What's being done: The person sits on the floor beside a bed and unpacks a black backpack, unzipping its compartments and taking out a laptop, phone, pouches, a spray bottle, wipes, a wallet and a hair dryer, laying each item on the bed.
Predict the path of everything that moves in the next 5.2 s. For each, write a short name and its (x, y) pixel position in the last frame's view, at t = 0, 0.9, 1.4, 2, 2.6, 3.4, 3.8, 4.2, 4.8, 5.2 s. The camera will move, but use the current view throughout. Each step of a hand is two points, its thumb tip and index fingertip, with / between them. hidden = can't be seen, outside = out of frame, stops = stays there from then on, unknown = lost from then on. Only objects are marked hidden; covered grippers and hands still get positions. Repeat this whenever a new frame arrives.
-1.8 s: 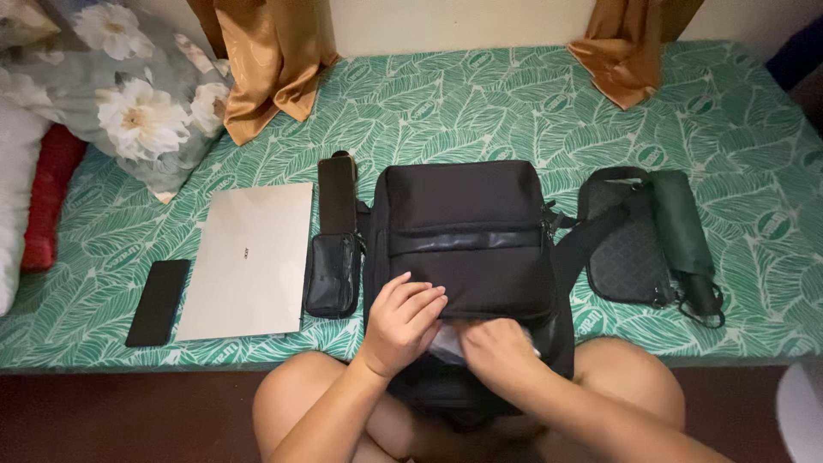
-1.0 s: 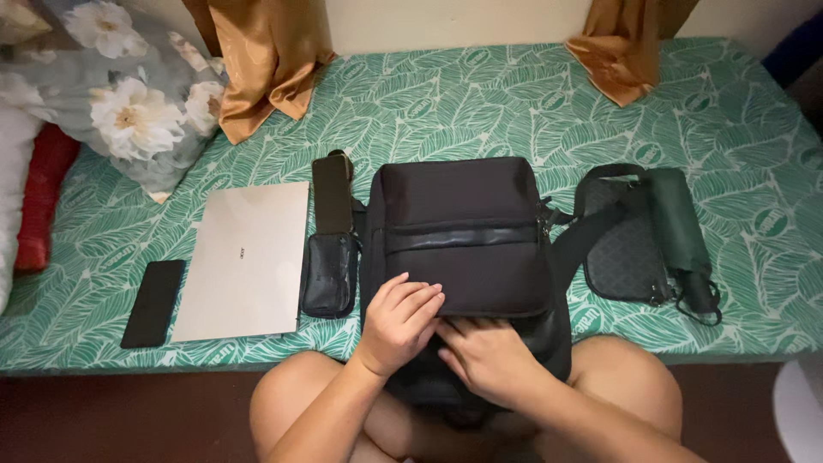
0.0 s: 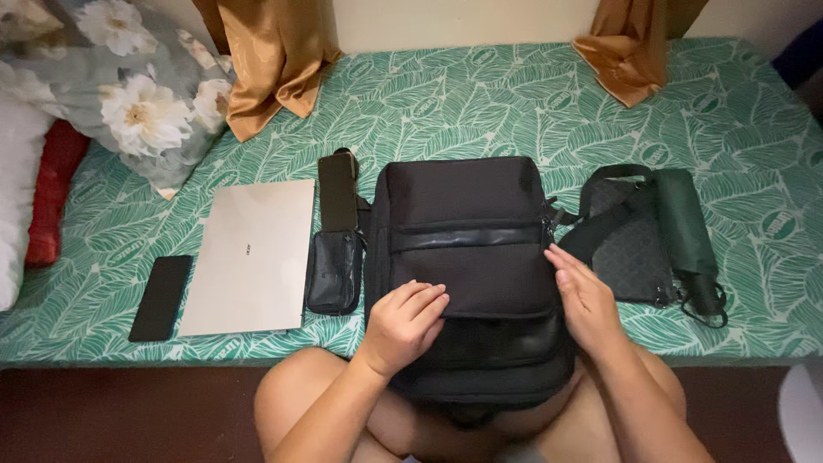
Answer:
small black leather pouch: (334, 271) (335, 262) (323, 260) (465, 315) (494, 363) (490, 320) hidden hidden hidden hidden
left hand: (441, 318)/(447, 296) (358, 302)/(339, 266) (299, 274)/(304, 263) (402, 336)/(426, 309) (454, 369)/(457, 339) (451, 351)/(452, 320) (453, 357)/(452, 325) (455, 361)/(450, 327) (454, 360)/(451, 327) (209, 285)/(194, 269)
right hand: (561, 270)/(548, 253) (565, 267)/(551, 254) (567, 265)/(551, 253) (566, 294)/(512, 293) (536, 366)/(522, 331) (507, 312)/(500, 291) (506, 313)/(509, 281) (508, 369)/(500, 338) (485, 324)/(489, 281) (484, 325)/(488, 282)

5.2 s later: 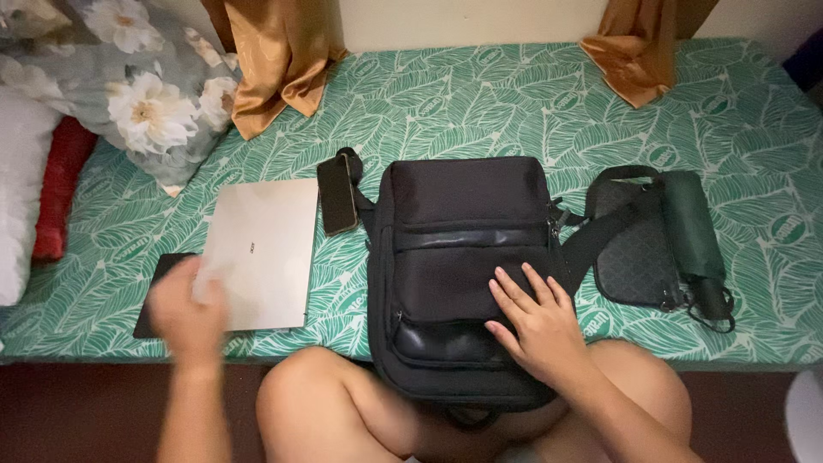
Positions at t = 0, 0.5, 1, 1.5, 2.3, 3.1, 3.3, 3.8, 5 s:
black phone with blue edge: (158, 283) (169, 287) (284, 259) (452, 284) (506, 284) (492, 321) (493, 310) hidden hidden
left hand: (215, 282)/(200, 266) (187, 308)/(150, 302) (287, 297)/(255, 257) (434, 327)/(414, 265) (450, 332)/(435, 276) (459, 308)/(445, 302) (458, 312)/(446, 306) (455, 315)/(451, 305) (344, 210)/(331, 184)
right hand: (490, 326)/(494, 283) (489, 326)/(493, 283) (489, 326)/(493, 283) (493, 325)/(496, 286) (571, 292)/(550, 294) (530, 328)/(520, 335) (521, 310)/(508, 308) (515, 338)/(495, 331) (539, 287)/(529, 268)

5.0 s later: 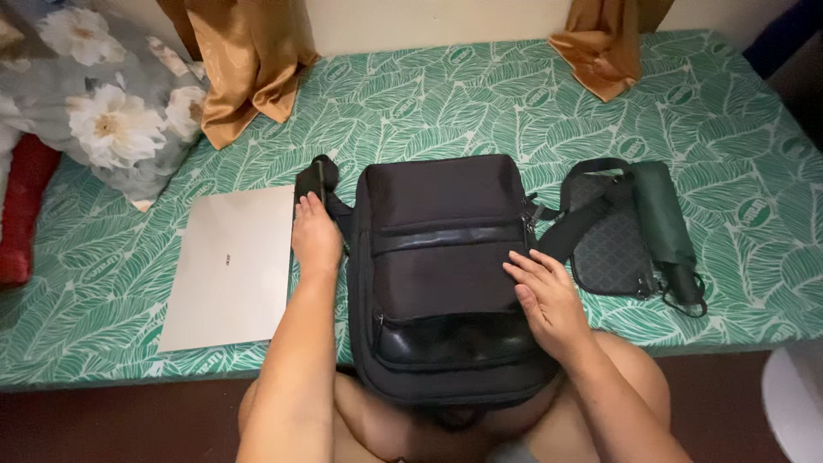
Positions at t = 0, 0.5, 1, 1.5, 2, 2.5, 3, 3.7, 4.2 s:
black backpack: (450, 277) (450, 277) (450, 277) (450, 277) (447, 275) (448, 276) (448, 276) (450, 275) (443, 254)
black phone in yellowish case: (310, 186) (363, 220) (433, 319) (464, 326) (506, 356) (479, 318) hidden hidden hidden
left hand: (322, 216)/(308, 191) (344, 271)/(344, 234) (396, 371)/(411, 339) (410, 361)/(427, 318) (432, 297)/(423, 291) (434, 306)/(425, 299) (416, 319)/(432, 274) (415, 315)/(422, 261) (406, 296)/(411, 239)
right hand: (516, 285)/(507, 266) (518, 284)/(508, 264) (509, 296)/(474, 291) (519, 317)/(499, 300) (573, 365)/(550, 342) (506, 322)/(492, 314) (507, 308)/(509, 320) (520, 319)/(537, 280) (493, 262)/(521, 222)

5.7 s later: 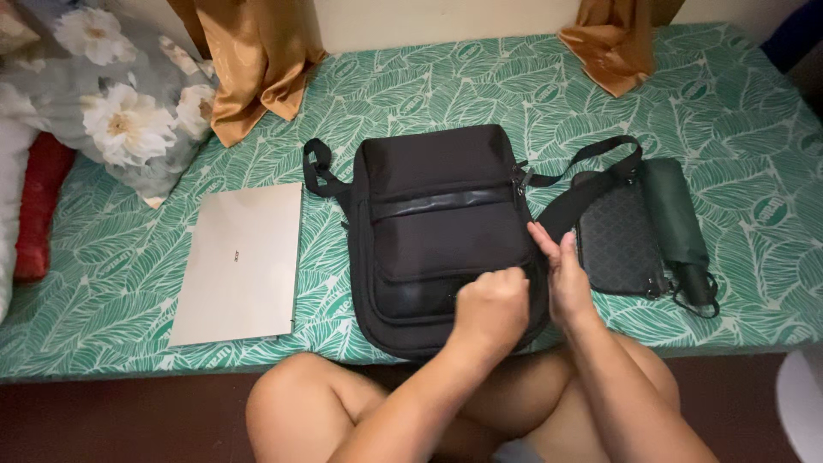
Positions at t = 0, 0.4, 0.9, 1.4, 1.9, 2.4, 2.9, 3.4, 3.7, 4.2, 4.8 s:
black backpack: (445, 239) (443, 237) (434, 232) (424, 184) (423, 183) stops
silver laptop: (238, 262) (238, 262) (238, 262) (238, 262) (238, 262) (238, 262) (239, 263) (242, 265) (248, 262) (381, 289) (495, 329)
left hand: (524, 284)/(517, 291) (479, 279)/(469, 266) (383, 261)/(352, 244) (378, 206)/(348, 195) (378, 204)/(348, 194) (223, 251)/(192, 247) (214, 274)/(192, 294) (205, 274)/(206, 274) (202, 271)/(207, 262) (324, 309)/(326, 293) (396, 303)/(402, 296)
right hand: (572, 235)/(527, 229) (548, 243)/(540, 230) (519, 252)/(542, 232) (499, 199)/(525, 185) (549, 216)/(541, 215) (548, 217)/(539, 216) (549, 217)/(538, 215) (549, 214)/(538, 210) (548, 215)/(537, 211) (491, 308)/(468, 292) (558, 389)/(561, 345)

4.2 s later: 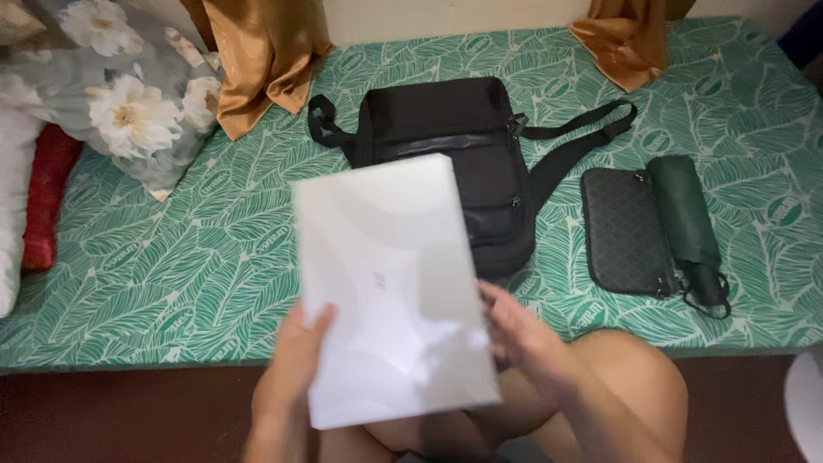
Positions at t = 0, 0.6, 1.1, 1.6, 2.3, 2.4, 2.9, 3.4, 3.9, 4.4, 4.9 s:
black backpack: (445, 152) (445, 152) (448, 177) (454, 171) stops
silver laptop: (390, 288) (501, 330) (553, 358) (482, 363) (458, 284) (454, 271) (448, 265) (432, 253) (440, 243) (443, 231) (457, 231)
left hand: (330, 307)/(332, 290) (403, 302)/(409, 295) (435, 242)/(437, 220) (444, 136)/(434, 131) (444, 167)/(438, 160) (444, 168)/(438, 162) (447, 168)/(438, 159) (448, 181)/(441, 175) (449, 186)/(442, 179) (447, 181)/(440, 175) (447, 168)/(440, 162)
right hand: (499, 309)/(475, 292) (564, 391)/(567, 347) (624, 422)/(634, 382) (546, 415)/(551, 370) (509, 298)/(507, 278) (499, 276)/(503, 260) (466, 338)/(461, 292) (465, 281)/(443, 254) (468, 262)/(496, 197) (477, 235)/(491, 194) (681, 277)/(726, 254)

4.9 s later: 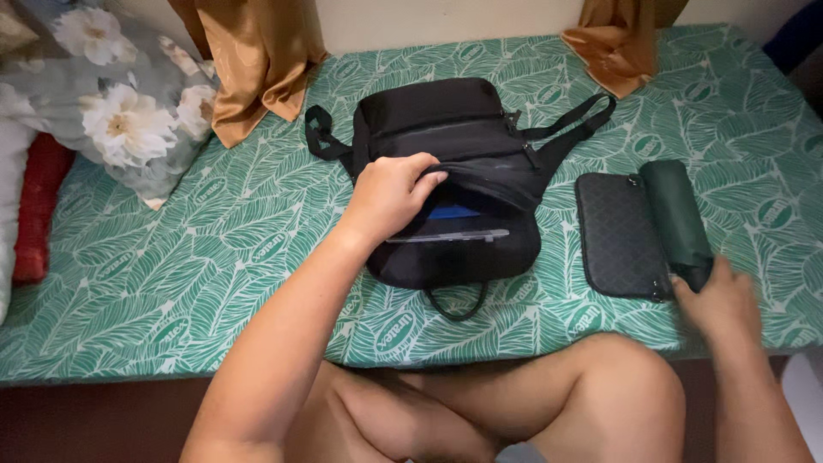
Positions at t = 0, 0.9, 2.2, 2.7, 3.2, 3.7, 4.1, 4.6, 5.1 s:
green folded umbrella: (679, 229) (445, 268) hidden hidden hidden hidden hidden hidden hidden
dark patterned zip pouch: (620, 235) (620, 235) (620, 235) (616, 236) (591, 313) (454, 257) (460, 220) hidden hidden
left hand: (444, 174)/(437, 168) (449, 173)/(440, 165) (448, 184)/(444, 176) (450, 182)/(444, 176) (450, 183)/(443, 177) (450, 186)/(444, 180) (447, 190)/(441, 181) (445, 223)/(445, 202) (435, 285)/(441, 254)
right hand: (676, 278)/(720, 254) (463, 322)/(471, 289) (519, 292)/(523, 288) (624, 274)/(663, 259) (627, 337)/(616, 298) (479, 254)/(471, 225) (461, 195)/(459, 182) (498, 230)/(494, 232) (518, 221)/(534, 210)

